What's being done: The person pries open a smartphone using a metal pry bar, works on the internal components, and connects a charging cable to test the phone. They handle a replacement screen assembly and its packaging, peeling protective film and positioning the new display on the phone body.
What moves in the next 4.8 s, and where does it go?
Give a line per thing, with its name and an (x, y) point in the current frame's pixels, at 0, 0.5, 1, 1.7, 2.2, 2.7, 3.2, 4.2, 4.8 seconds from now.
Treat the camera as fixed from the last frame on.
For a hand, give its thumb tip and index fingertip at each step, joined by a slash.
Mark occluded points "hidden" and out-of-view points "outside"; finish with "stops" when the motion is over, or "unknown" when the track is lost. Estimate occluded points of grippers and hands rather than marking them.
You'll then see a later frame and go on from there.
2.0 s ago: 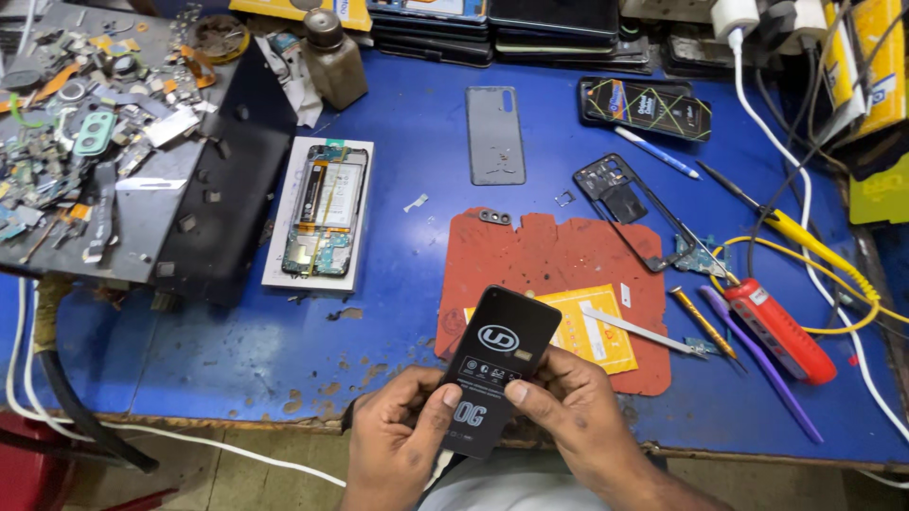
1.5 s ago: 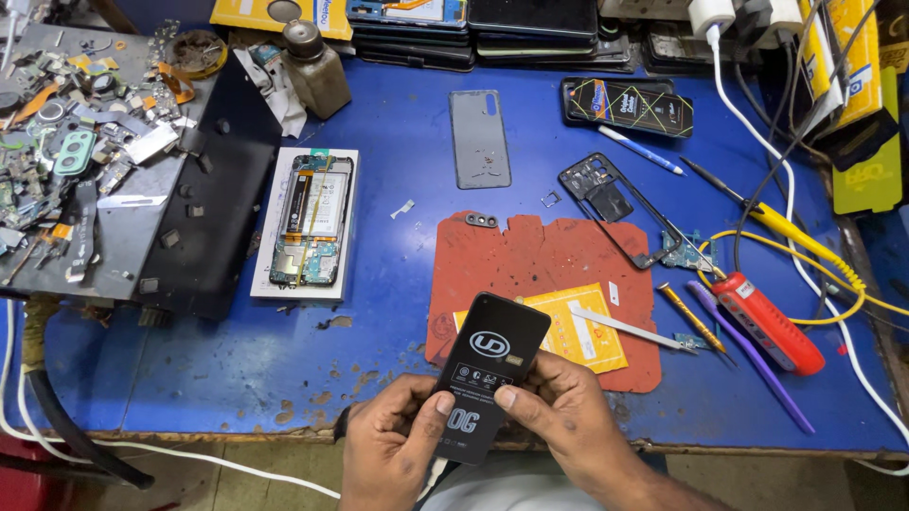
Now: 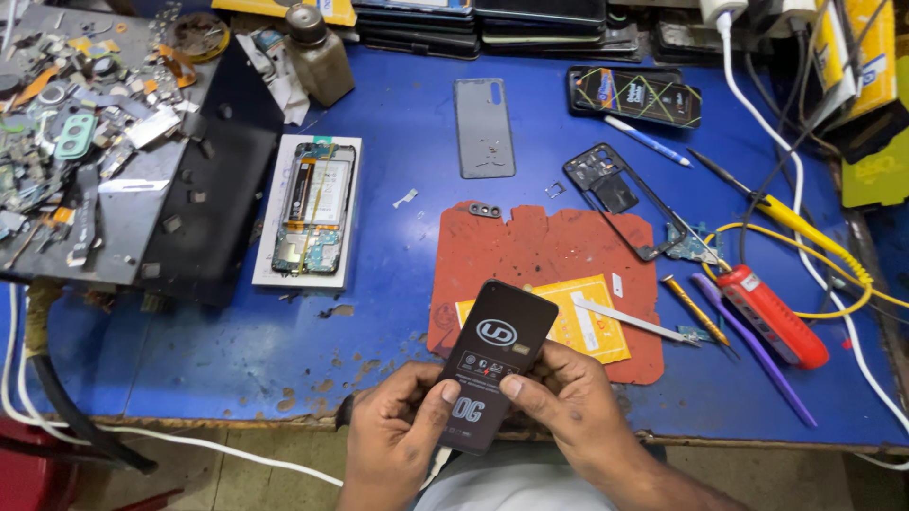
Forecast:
black smartphone with UD-printed screen: (491, 366) (492, 366) (492, 364) (445, 349) (444, 345) (482, 324) (553, 335) (546, 339) (545, 336)
metal tweezers-style pry tool: (635, 321) (635, 321) (635, 321) (618, 312) (649, 296) (685, 288) (678, 291) (741, 300) (744, 317)
white charging cable: (234, 453) (235, 449) (243, 445) (225, 436) (219, 431) (224, 427) (313, 392) (336, 387) (336, 387)
left hand: (451, 386)/(456, 386) (452, 386)/(457, 382) (467, 396)/(464, 381) (438, 386)/(430, 366) (435, 378)/(427, 357) (447, 358)/(442, 335) (525, 365)/(531, 329) (528, 382)/(525, 344) (546, 378)/(541, 323)
right hand: (510, 383)/(497, 359) (512, 384)/(498, 359) (511, 385)/(499, 361) (641, 338)/(633, 312) (691, 324)/(681, 296) (707, 315)/(708, 292) (705, 317)/(708, 297) (731, 314)/(749, 309) (722, 313)/(724, 315)

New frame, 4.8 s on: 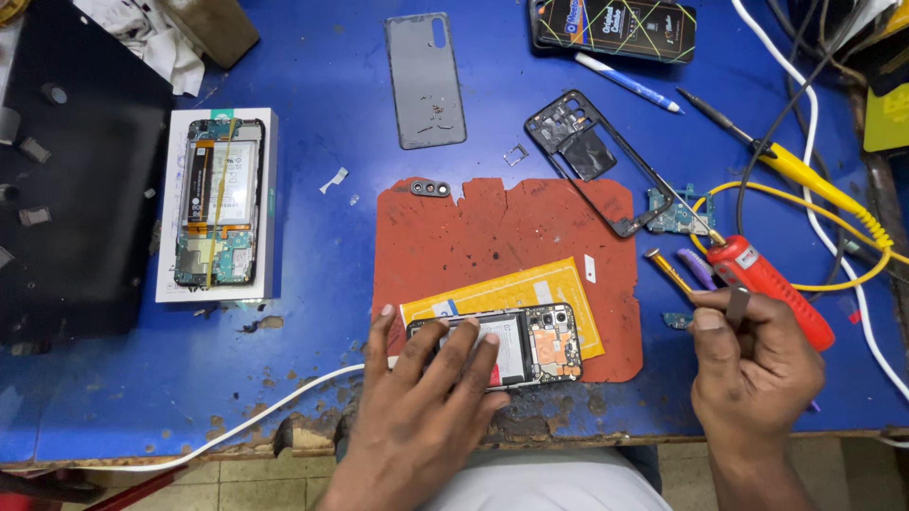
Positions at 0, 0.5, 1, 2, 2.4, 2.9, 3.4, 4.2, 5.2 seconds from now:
black smartphone with UD-printed screen: (494, 351) (499, 346) (497, 358) (496, 372) (496, 367) (499, 355) stops
metal tweezers-style pry tool: (736, 308) (725, 311) (725, 319) (725, 325) (718, 326) (712, 328) stops
left hand: (497, 400)/(487, 338) (523, 389)/(514, 315) (515, 403)/(504, 355) (442, 385)/(452, 369) (451, 391)/(468, 370) (514, 419)/(537, 383) (506, 415)/(542, 381) (507, 417)/(541, 382) (511, 409)/(537, 358)
right hand: (708, 308)/(711, 307) (700, 313)/(705, 303) (703, 317)/(707, 308) (700, 325)/(698, 323) (695, 323)/(694, 324) (691, 323)/(694, 319) stops

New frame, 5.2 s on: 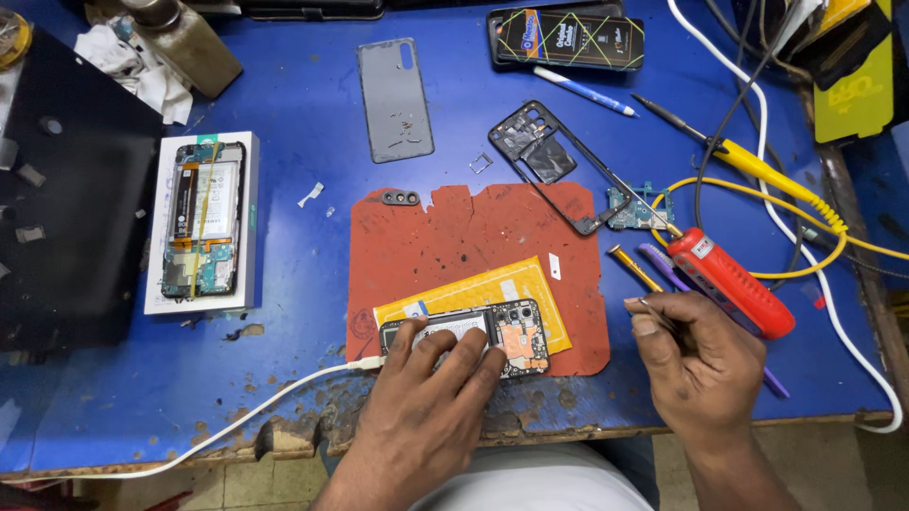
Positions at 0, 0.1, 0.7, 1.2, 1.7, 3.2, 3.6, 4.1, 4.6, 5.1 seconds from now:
black smartphone with UD-printed screen: (464, 342) (465, 342) (466, 344) (466, 347) (465, 353) (359, 332) (378, 367) (381, 371) (399, 344) (385, 354)
metal tweezers-style pry tool: (658, 314) (655, 314) (654, 315) (656, 314) (654, 310) (542, 287) (568, 309) stops
white charging cable: (244, 416) (244, 416) (244, 416) (244, 416) (244, 416) (120, 487) (120, 492) (125, 490) (114, 489) (114, 491)
left hand: (474, 400)/(495, 348) (475, 401)/(493, 344) (478, 397)/(496, 341) (481, 398)/(491, 344) (476, 397)/(454, 339) (354, 361)/(359, 347) (370, 396)/(364, 383) (374, 406)/(365, 388) (339, 407)/(337, 388) (317, 413)/(310, 393)
right hand: (641, 315)/(644, 304) (641, 315)/(643, 304) (641, 316)/(643, 305) (643, 316)/(643, 305) (641, 313)/(644, 303) (550, 320)/(550, 290) (435, 345)/(433, 290) (441, 349)/(440, 304) (476, 318)/(478, 272) (457, 328)/(445, 289)

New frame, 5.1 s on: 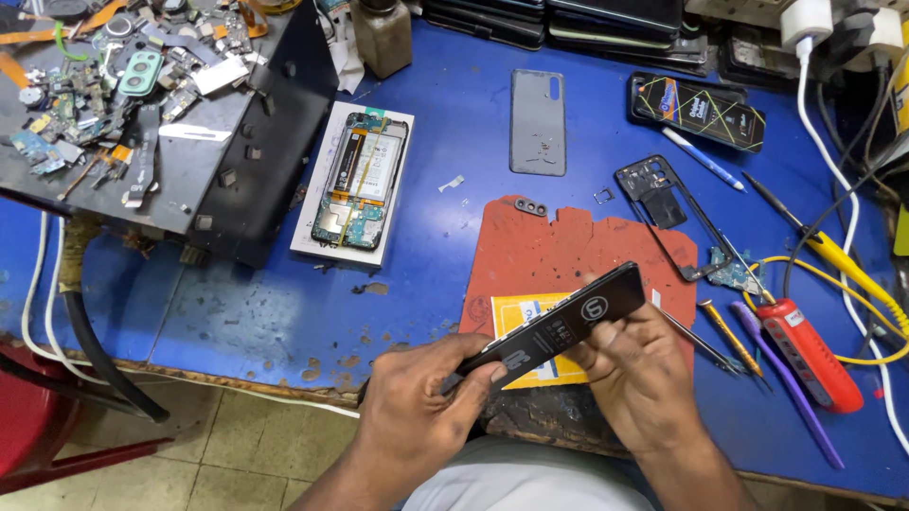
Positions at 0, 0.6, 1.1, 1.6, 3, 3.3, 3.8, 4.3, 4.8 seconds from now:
black smartphone with UD-printed screen: (547, 334) (580, 350) (590, 363) (570, 346) (511, 311) (514, 310) (509, 310) (520, 310) (561, 322)
white charging cable: (263, 396) (260, 396) (264, 398) (267, 398) (254, 412) (255, 416) (252, 418) (247, 412) (280, 395)
left hand: (497, 367)/(491, 349) (504, 397)/(509, 365) (516, 407)/(524, 368) (509, 387)/(503, 356) (467, 349)/(488, 312) (468, 350)/(482, 313) (470, 349)/(484, 310) (475, 363)/(483, 314) (520, 398)/(484, 295)
right hand: (604, 328)/(595, 293) (569, 366)/(559, 349) (577, 377)/(565, 357) (558, 371)/(555, 348) (516, 344)/(503, 327) (509, 360)/(500, 328) (497, 370)/(493, 330) (512, 358)/(503, 328) (540, 362)/(543, 328)

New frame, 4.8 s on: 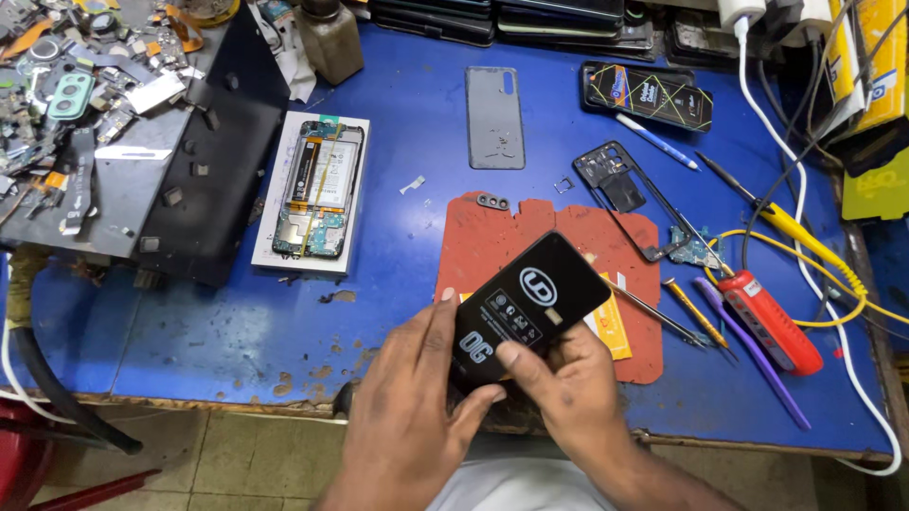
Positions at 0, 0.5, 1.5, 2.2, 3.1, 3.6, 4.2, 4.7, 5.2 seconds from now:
black smartphone with UD-printed screen: (523, 312) (546, 354) (552, 330) (524, 326) (524, 325) (532, 317) (537, 316) (533, 331) (547, 325)
white charging cable: (241, 413) (239, 416) (277, 417) (265, 413) stops
left hand: (488, 391)/(442, 293) (499, 417)/(488, 311) (502, 377)/(510, 289) (475, 379)/(462, 286) (487, 380)/(472, 279) (489, 378)/(472, 282) (491, 375)/(473, 281) (499, 378)/(485, 288) (502, 378)/(496, 289)
right hand: (507, 354)/(508, 320) (559, 412)/(567, 293) (650, 377)/(613, 323) (606, 381)/(591, 334) (501, 399)/(492, 358) (501, 400)/(487, 347) (501, 403)/(485, 347) (508, 395)/(492, 367) (590, 429)/(582, 386)

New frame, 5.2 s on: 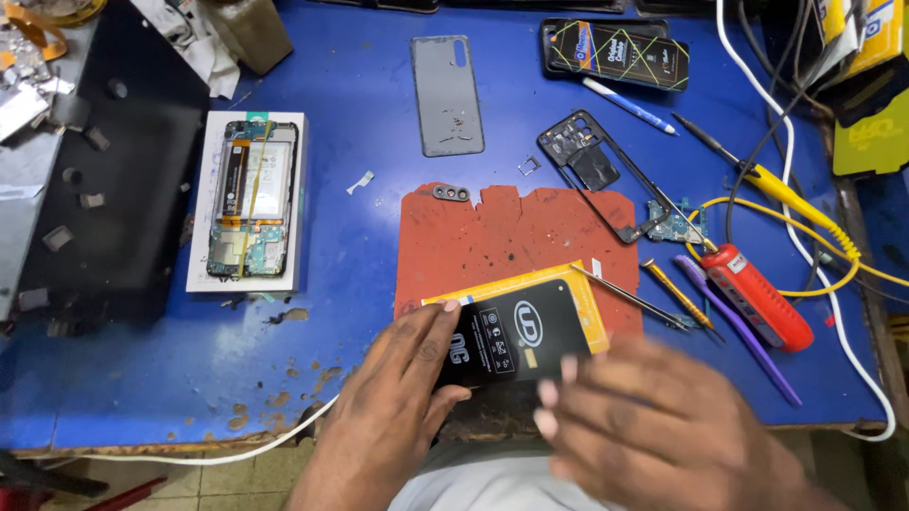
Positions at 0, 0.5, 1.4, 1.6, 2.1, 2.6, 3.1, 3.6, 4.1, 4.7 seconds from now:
black smartphone with UD-printed screen: (508, 338) (496, 344) (481, 343) (480, 344) (479, 345) (484, 345) (492, 365) (486, 399) (459, 356) (446, 369)
white charging cable: (234, 457) (234, 457) (234, 457) (234, 457) (234, 457) (234, 457) (234, 457) (35, 493) (185, 476) (165, 466)
left hand: (465, 399)/(448, 304) (456, 404)/(444, 305) (400, 420)/(416, 365) (399, 421)/(416, 364) (398, 416)/(416, 361) (407, 409)/(423, 361) (470, 370)/(464, 322) (467, 404)/(460, 372) (434, 389)/(424, 373) (427, 398)/(412, 373)
right hand: (556, 459)/(543, 416) (552, 384)/(500, 344) (536, 387)/(490, 343) (537, 388)/(493, 341) (541, 384)/(486, 342) (546, 373)/(492, 342) (544, 398)/(495, 370) (545, 432)/(509, 405) (513, 360)/(502, 309) (470, 385)/(461, 351)

